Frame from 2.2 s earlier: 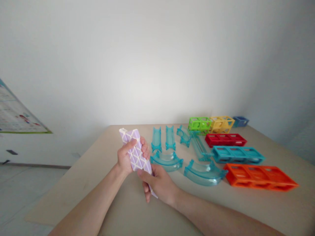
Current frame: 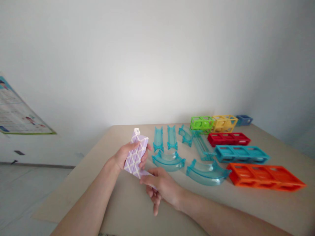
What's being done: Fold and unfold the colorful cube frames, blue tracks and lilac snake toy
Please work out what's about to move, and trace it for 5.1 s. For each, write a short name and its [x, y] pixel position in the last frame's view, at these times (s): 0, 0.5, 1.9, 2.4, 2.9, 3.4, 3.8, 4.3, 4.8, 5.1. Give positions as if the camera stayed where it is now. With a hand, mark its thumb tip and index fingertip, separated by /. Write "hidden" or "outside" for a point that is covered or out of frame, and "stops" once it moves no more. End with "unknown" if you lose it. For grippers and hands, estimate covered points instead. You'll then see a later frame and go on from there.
lilac and white snake toy: [136, 157] [139, 158] [142, 176] [141, 173] [137, 163] [140, 167] [141, 179] [146, 178] [147, 181] [149, 181]
left hand: [139, 143]/[150, 149] [147, 156]/[149, 153] [150, 163]/[147, 160] [142, 153]/[155, 152] [132, 147]/[148, 141] [131, 135]/[139, 140] [144, 145]/[144, 152] [143, 140]/[139, 148] [147, 145]/[147, 148] [156, 160]/[158, 156]

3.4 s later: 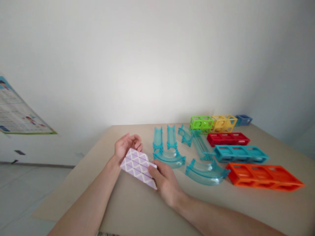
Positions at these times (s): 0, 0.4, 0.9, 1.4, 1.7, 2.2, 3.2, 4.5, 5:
lilac and white snake toy: [139, 167] [138, 178] [139, 177] [142, 181] [155, 191] stops
left hand: [131, 134]/[139, 140] [144, 144]/[143, 152] [143, 140]/[139, 148] [147, 145]/[147, 148] [156, 159]/[158, 156] [155, 159]/[154, 157] [131, 154]/[132, 156] unknown
right hand: [148, 167]/[151, 177] [152, 174]/[153, 170] [149, 196]/[145, 181] [143, 196]/[141, 185] [145, 198]/[143, 184] [146, 197]/[145, 182] [142, 193]/[141, 182] [140, 209]/[144, 208] [141, 204]/[143, 206]

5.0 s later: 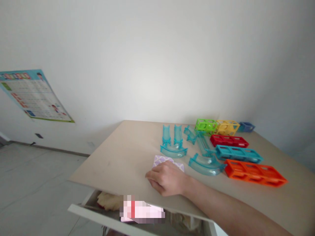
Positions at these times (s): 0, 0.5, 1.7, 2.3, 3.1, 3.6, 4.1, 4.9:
lilac and white snake toy: [167, 163] [167, 163] [167, 163] [167, 163] [167, 163] [167, 163] [167, 163] [171, 157]
curved translucent blue track: [206, 167] [206, 167] [206, 167] [206, 167] [206, 167] [206, 167] [206, 167] [191, 156]
long straight translucent blue track: [205, 144] [205, 144] [205, 144] [205, 144] [205, 144] [205, 144] [205, 144] [198, 139]
white desk drawer: hidden [143, 223] [146, 229] [156, 211] [169, 211] hidden hidden hidden
right hand: [152, 179]/[154, 182] [151, 181]/[153, 182] [152, 175]/[149, 175] [152, 176]/[155, 176] [156, 162]/[159, 162] [171, 154]/[173, 156] [231, 164]/[228, 149] [189, 158]/[189, 146]

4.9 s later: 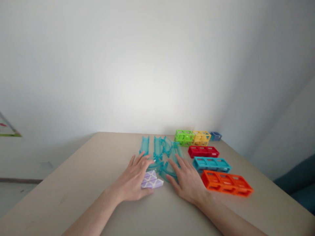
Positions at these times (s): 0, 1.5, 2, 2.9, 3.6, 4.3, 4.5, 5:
lilac and white snake toy: [149, 180] [145, 159] stops
orange cube frame row: [226, 183] [220, 183] [216, 174] [209, 165] [206, 161] [206, 162] [206, 162] [203, 161]
light blue cube frame row: [211, 165] [209, 164] [208, 162] [202, 155] [200, 153] [199, 151] [199, 151] [191, 153]
red cube frame row: [204, 152] [204, 152] [202, 151] [198, 147] [196, 146] [194, 145] [194, 145] [189, 145]
curved translucent blue track: [154, 165] [151, 147] stops
curved translucent blue track: [171, 173] [166, 158] stops
short straight translucent blue track: [144, 146] [142, 135] stops
short straight translucent blue track: [157, 146] [150, 137] stops
small curved translucent blue track: [167, 146] [158, 139] stops
long straight translucent blue track: [177, 152] [168, 143] stops
left hand: [150, 190]/[155, 163] [150, 164]/[153, 150] [149, 164]/[152, 152] [148, 164]/[152, 154] [149, 165]/[152, 155] [149, 165]/[152, 155] [148, 165]/[152, 155] [147, 166]/[152, 153]
right hand: [169, 176]/[169, 161] [206, 171]/[210, 156] [202, 165]/[203, 152] [195, 157]/[196, 147] [192, 154]/[193, 145] [202, 140]/[212, 134] [200, 142]/[207, 135] [187, 142]/[188, 132]

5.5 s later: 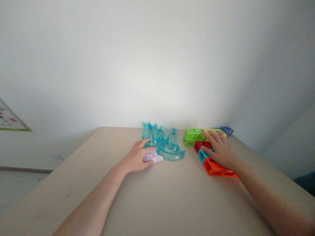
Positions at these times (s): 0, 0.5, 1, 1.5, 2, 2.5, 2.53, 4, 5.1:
lilac and white snake toy: [152, 156] [152, 156] [152, 156] [152, 156] [152, 156] [152, 156] [152, 156] [151, 153] [158, 155]
orange cube frame row: [222, 168] [260, 222] [217, 200] [207, 200] [202, 215] [170, 217] [168, 216] [128, 208] [116, 172]
light blue cube frame row: [209, 156] [233, 197] [198, 210] [187, 209] [181, 206] [165, 191] [164, 190] [129, 184] [111, 159]
red cube frame row: [204, 146] [219, 178] [179, 208] [170, 202] [166, 190] [161, 173] [160, 173] [131, 169] [107, 150]
green cube frame block: [194, 136] [197, 165] [153, 209] [139, 214] [122, 216] [130, 222] [127, 221] [93, 215] [78, 217]
yellow cube frame block: [215, 134] [218, 153] [171, 168] [151, 177] [134, 180] [132, 189] [130, 189] [86, 179] [68, 173]
curved translucent blue track: [171, 154] [171, 154] [171, 154] [171, 154] [171, 154] [171, 154] [171, 154] [188, 155] [185, 158]
short straight translucent blue track: [146, 130] [146, 130] [146, 130] [146, 130] [146, 130] [146, 130] [146, 130] [154, 127] [150, 130]
short straight translucent blue track: [154, 132] [154, 132] [154, 132] [154, 132] [154, 132] [154, 132] [154, 132] [162, 130] [159, 131]
small curved translucent blue track: [163, 134] [163, 134] [163, 134] [163, 134] [163, 134] [163, 134] [163, 134] [170, 131] [168, 130]
long straight translucent blue track: [173, 138] [173, 138] [173, 138] [173, 138] [173, 138] [173, 138] [173, 138] [182, 139] [182, 138]
left hand: [152, 161]/[157, 149] [158, 156]/[163, 145] [170, 181]/[179, 169] [143, 192]/[159, 166] [114, 201]/[125, 185] [111, 214]/[123, 200] [110, 213]/[123, 201] [108, 226]/[126, 186] [107, 176]/[112, 158]
right hand: [202, 145]/[202, 132] [223, 187]/[214, 159] [199, 235]/[169, 184] [182, 213]/[168, 163] [171, 183]/[165, 174] [166, 176]/[164, 170] [164, 175]/[163, 169] [147, 161]/[150, 147] [125, 172]/[125, 154]

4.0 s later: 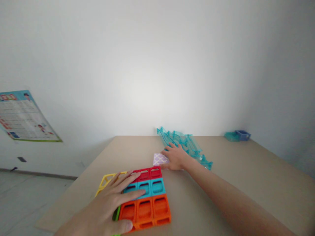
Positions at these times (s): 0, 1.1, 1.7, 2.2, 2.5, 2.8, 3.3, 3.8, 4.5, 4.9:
orange cube frame row: [144, 212] [131, 177] [133, 178] [136, 180] [130, 193] [129, 195] [129, 194] [125, 188] [121, 162] [114, 158]
light blue cube frame row: [144, 189] [127, 165] [126, 167] [128, 170] [126, 177] [127, 178] [127, 177] [123, 173] [114, 156] [106, 156]
red cube frame row: [145, 174] [123, 157] [121, 160] [123, 162] [126, 165] [128, 165] [129, 165] [121, 162] [105, 154] [95, 158]
green cube frame block: [115, 215] [102, 216] [111, 215] [116, 222] [88, 226] [85, 227] [85, 231] [87, 229] [110, 192] [115, 182]
yellow cube frame block: [109, 182] [94, 176] [99, 193] [88, 204] [88, 183] [93, 179] [91, 181] [86, 183] [82, 181] [89, 192]
left hand: [128, 226]/[141, 190] [124, 180]/[128, 165] [114, 169]/[122, 166] [129, 182]/[122, 164] [120, 199]/[132, 164] [123, 200]/[132, 164] [126, 206]/[134, 163] [125, 193]/[126, 160] [125, 159]/[109, 151] [118, 155]/[101, 155]
right hand: [159, 167]/[161, 154] [140, 177]/[139, 161] [142, 176]/[137, 165] [140, 180]/[136, 168] [140, 199]/[135, 163] [142, 204]/[133, 167] [141, 205]/[132, 167] [138, 190]/[138, 161] [136, 207]/[136, 165] [134, 213]/[141, 169]

